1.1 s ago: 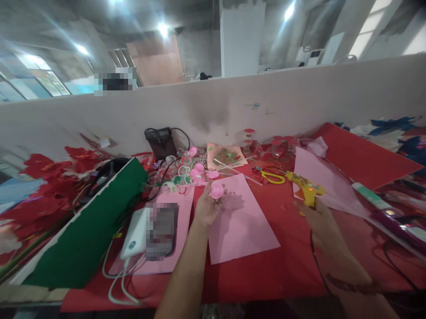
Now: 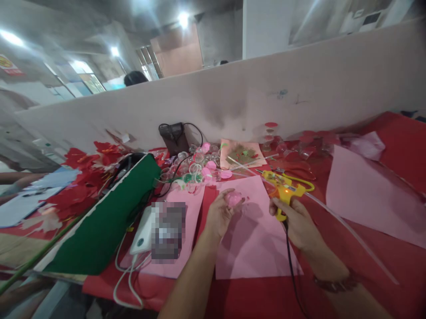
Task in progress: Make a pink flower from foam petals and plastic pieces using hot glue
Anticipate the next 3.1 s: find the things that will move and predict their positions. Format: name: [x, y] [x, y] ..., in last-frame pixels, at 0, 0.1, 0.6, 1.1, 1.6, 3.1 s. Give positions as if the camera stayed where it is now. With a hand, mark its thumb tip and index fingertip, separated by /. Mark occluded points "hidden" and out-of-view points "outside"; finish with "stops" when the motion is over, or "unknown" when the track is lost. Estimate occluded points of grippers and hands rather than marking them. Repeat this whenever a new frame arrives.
yellow hot glue gun: [285, 190] [282, 192] [279, 194] [278, 200] [275, 203] [268, 205]
clear plastic piece with pink foam disc: [234, 199] [235, 200] [235, 200] [237, 202] [250, 206] [231, 192]
left hand: [232, 204]/[231, 192] [233, 202]/[233, 193] [234, 208]/[232, 193] [239, 208]/[237, 194] [259, 217]/[255, 195] [236, 197]/[229, 183]
right hand: [275, 200]/[276, 206] [273, 201]/[275, 207] [271, 203]/[269, 203] [265, 209]/[263, 203] [260, 210]/[258, 206] [259, 211]/[254, 208]

